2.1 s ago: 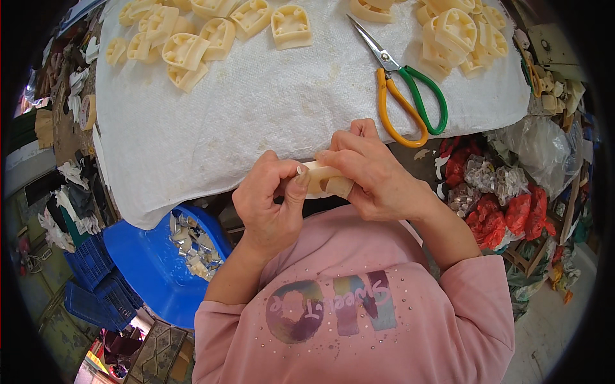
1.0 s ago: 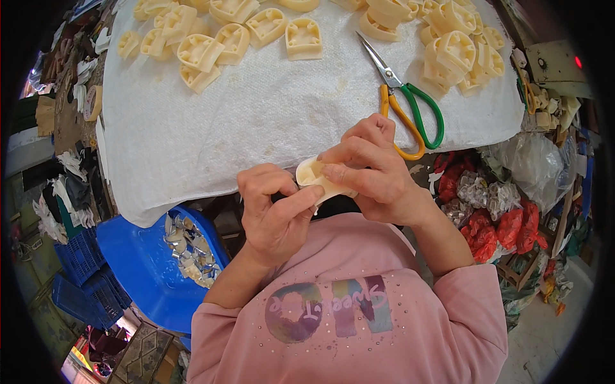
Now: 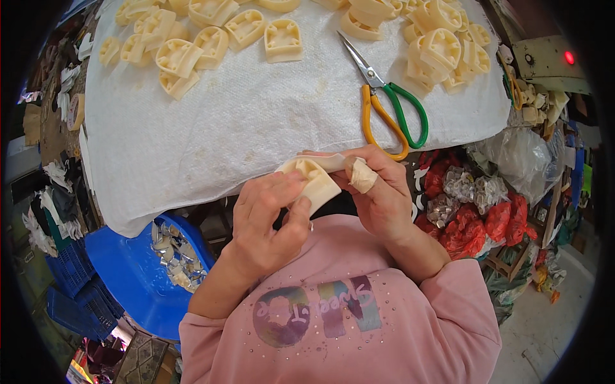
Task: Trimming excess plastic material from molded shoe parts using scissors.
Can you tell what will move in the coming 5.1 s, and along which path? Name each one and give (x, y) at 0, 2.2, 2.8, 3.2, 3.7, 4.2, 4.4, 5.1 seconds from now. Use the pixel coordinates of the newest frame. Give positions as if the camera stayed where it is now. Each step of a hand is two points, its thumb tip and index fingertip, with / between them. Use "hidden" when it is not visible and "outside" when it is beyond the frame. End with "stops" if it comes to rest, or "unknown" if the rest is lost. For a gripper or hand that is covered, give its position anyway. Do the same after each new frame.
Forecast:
cream plastic shoe heel: (309, 183) (320, 180) (321, 180) (315, 172) (330, 192) (327, 159) (314, 177) (301, 190)
silver foil strip with beige backing: (324, 161) (310, 170) (336, 164) (329, 155) (349, 192) (303, 175) (293, 167) (283, 169)
left hand: (305, 206)/(302, 207) (313, 182)/(303, 170) (307, 174)/(303, 165) (308, 180)/(301, 171) (318, 178)/(306, 180) (303, 239)/(309, 166) (291, 172)/(320, 129) (293, 165)/(301, 132)
right hand: (355, 163)/(330, 155) (324, 169)/(323, 164) (375, 129)/(351, 96) (336, 176)/(333, 149) (339, 166)/(337, 168) (327, 186)/(338, 107) (316, 204)/(319, 138) (307, 204)/(305, 141)

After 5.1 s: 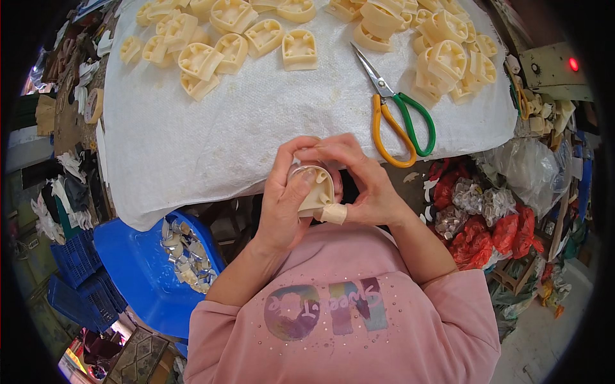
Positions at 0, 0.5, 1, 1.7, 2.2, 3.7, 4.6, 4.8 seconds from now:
cream plastic shoe heel: (312, 189) (330, 202) (309, 173) (307, 168) (298, 168) (316, 160) (320, 171) (320, 168)
silver foil strip with beige backing: (296, 169) (317, 181) (303, 147) (303, 141) (290, 139) (308, 156) (323, 142) (315, 140)
left hand: (306, 165)/(314, 136) (293, 165)/(316, 130) (277, 148)/(295, 121) (264, 140)/(294, 133) (245, 144)/(297, 127) (339, 196)/(288, 117) (331, 180)/(302, 150) (333, 173)/(308, 146)
right hand: (318, 203)/(318, 143) (325, 169)/(311, 168) (321, 181)/(309, 138) (329, 163)/(303, 133) (345, 143)/(304, 125) (325, 167)/(323, 133) (344, 140)/(324, 143) (332, 141)/(320, 134)

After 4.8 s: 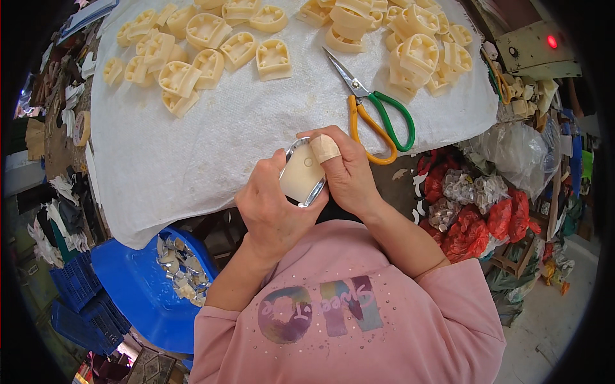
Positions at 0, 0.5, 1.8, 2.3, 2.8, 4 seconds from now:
cream plastic shoe heel: (303, 173) (292, 163) (284, 118) (289, 101) (269, 130) (252, 160)
silver foil strip with beige backing: (295, 146) (294, 132) (277, 111) (286, 116) (275, 151) (251, 179)
scissors with green and yellow handles: (364, 97) (364, 97) (364, 97) (364, 97) (367, 98) (334, 197)
left hand: (315, 177)/(288, 153) (299, 171)/(285, 143) (261, 152)/(276, 122) (269, 145)/(262, 102) (283, 161)/(264, 107) (261, 179)/(244, 139)
right hand: (312, 146)/(300, 139) (308, 154)/(298, 126) (300, 176)/(296, 146) (323, 139)/(325, 103) (383, 131)/(383, 94) (337, 239)/(331, 192)

